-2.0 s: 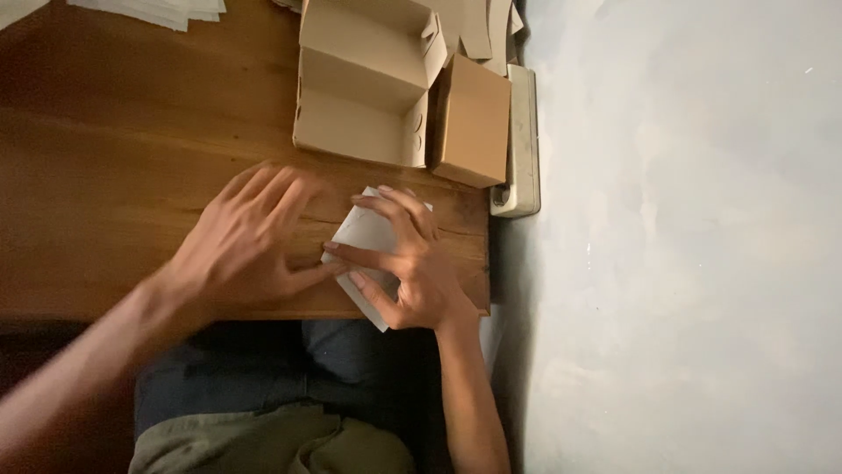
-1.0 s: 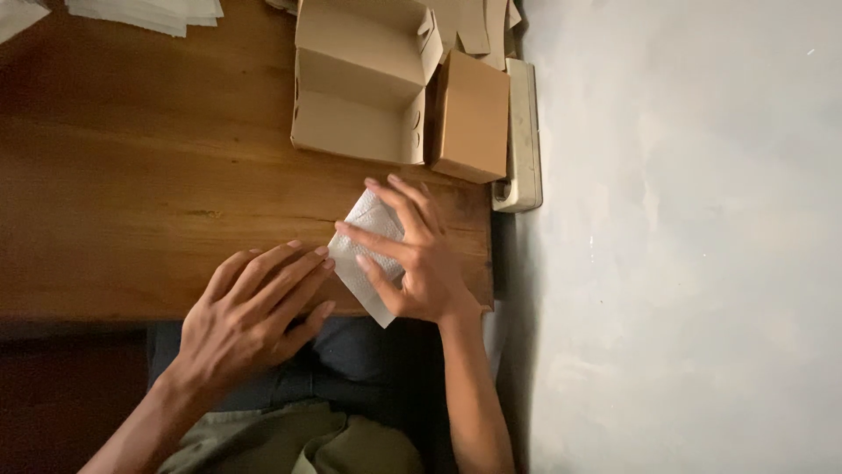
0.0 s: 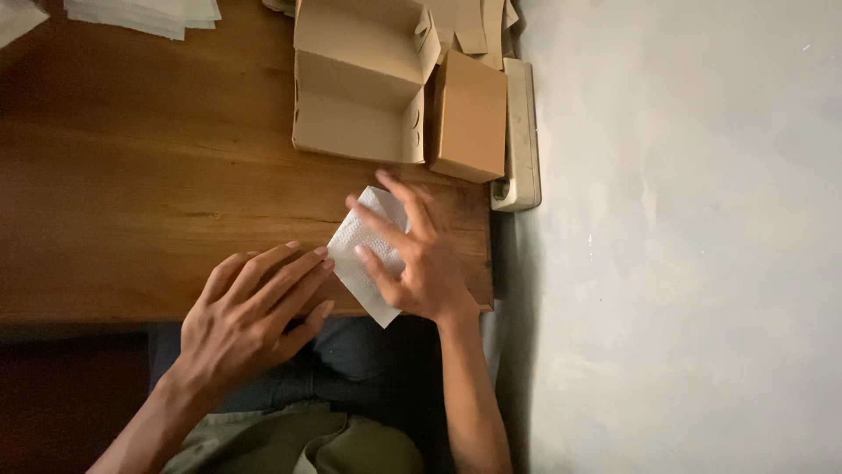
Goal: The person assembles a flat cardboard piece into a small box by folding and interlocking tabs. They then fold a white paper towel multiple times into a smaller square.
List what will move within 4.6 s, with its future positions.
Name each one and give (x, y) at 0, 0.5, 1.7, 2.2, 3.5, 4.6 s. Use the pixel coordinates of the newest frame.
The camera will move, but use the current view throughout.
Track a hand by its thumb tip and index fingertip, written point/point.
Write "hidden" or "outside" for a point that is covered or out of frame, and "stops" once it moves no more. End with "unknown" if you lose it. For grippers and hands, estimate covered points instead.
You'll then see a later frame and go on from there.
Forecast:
white paper towel: (375, 250) (374, 251) (376, 251) (378, 249) (291, 237) (286, 231)
left hand: (328, 297)/(330, 263) (328, 294)/(332, 261) (340, 300)/(330, 263) (395, 317)/(395, 284) (378, 286)/(379, 287) (377, 274)/(370, 278)
right hand: (360, 247)/(351, 204) (366, 236)/(353, 205) (430, 218)/(414, 195) (425, 243)/(427, 215) (439, 255)/(416, 232) (396, 282)/(394, 264)

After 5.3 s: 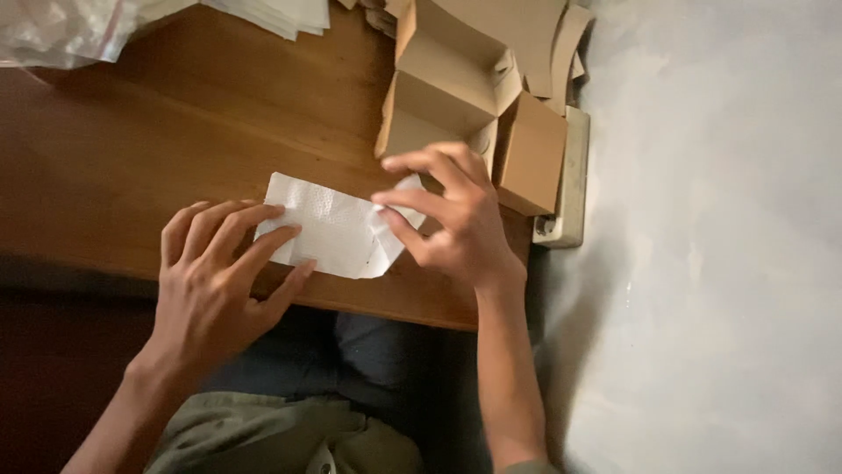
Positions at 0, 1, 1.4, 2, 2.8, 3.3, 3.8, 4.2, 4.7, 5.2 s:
white paper towel: (345, 229) (314, 225) (315, 224) (319, 219) (329, 203) (325, 200) stops
left hand: (312, 256)/(296, 229) (303, 251)/(287, 230) (305, 250)/(298, 231) (346, 242)/(301, 201) (341, 250)/(306, 192) (342, 262)/(303, 190) (346, 275)/(303, 188) stops
right hand: (379, 204)/(377, 200) (282, 171)/(276, 155) (289, 169)/(286, 168) (301, 174)/(296, 172) (367, 250)/(402, 216) (351, 247)/(399, 209) (371, 224)/(405, 207) (375, 216)/(406, 201) (347, 261)/(400, 194) (373, 227)/(415, 184)

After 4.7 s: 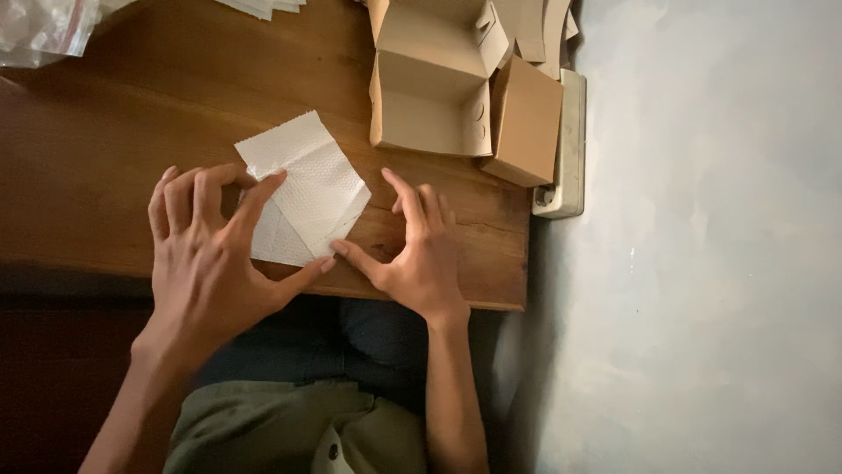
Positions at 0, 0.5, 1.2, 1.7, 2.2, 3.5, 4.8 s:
white paper towel: (303, 187) (303, 188) (302, 188) (302, 188) (301, 192) (336, 256) (343, 255)
left hand: (331, 262)/(277, 176) (332, 263)/(278, 176) (330, 261)/(278, 175) (332, 262)/(277, 175) (330, 268)/(277, 182) (245, 299)/(256, 273) (244, 281)/(241, 284)
right hand: (334, 245)/(384, 172) (358, 208)/(400, 161) (336, 247)/(387, 169) (346, 226)/(393, 167) (363, 193)/(396, 166) (415, 267)/(422, 271) (451, 287)/(429, 264)

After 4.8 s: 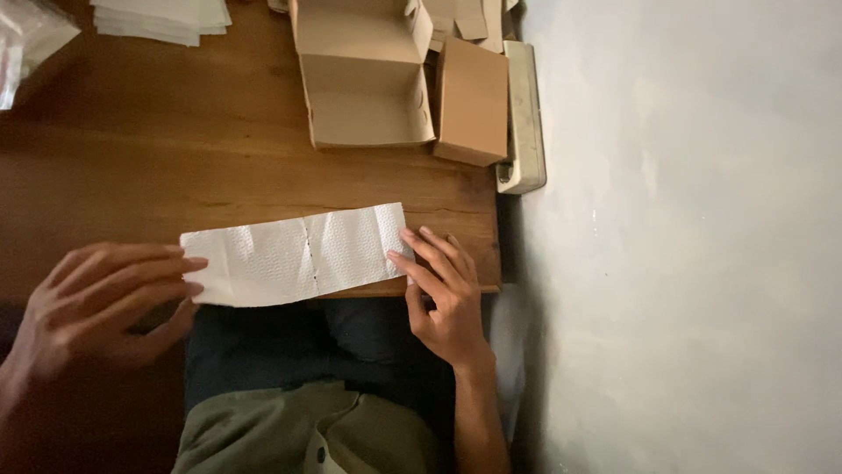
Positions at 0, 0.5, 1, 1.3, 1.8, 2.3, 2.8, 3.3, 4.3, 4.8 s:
white paper towel: (296, 257) (352, 245) (364, 234) (364, 213) (357, 210) stops
left hand: (197, 293)/(194, 296) (366, 209)/(351, 200) (389, 178)/(383, 167) (373, 247)/(397, 197) (363, 260)/(387, 207) (353, 247)/(389, 209) (360, 269)/(385, 203) (326, 262)/(328, 228) (315, 239)/(311, 228) (339, 267)/(308, 222)
right hand: (416, 276)/(389, 256) (413, 270)/(391, 258) (413, 267)/(390, 252) (416, 267)/(392, 252) (412, 265)/(387, 248) (404, 244)/(393, 230) (372, 260)/(355, 246) (366, 260)/(355, 242) (374, 254)/(359, 237) (378, 255)/(363, 241)

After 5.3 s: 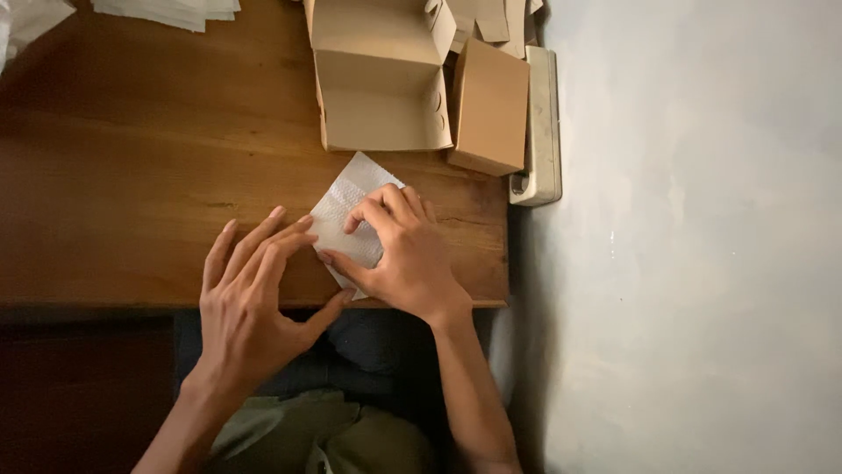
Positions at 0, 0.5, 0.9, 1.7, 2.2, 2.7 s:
left hand: (346, 282)/(314, 243) (345, 283)/(313, 253) (346, 280)/(313, 253) (325, 257)/(313, 255) (352, 237)/(349, 230) (394, 203)/(394, 206)
right hand: (321, 254)/(353, 234) (331, 270)/(354, 240) (352, 276)/(369, 229) (393, 256)/(393, 214) (425, 254)/(419, 232) (407, 251)/(409, 237)

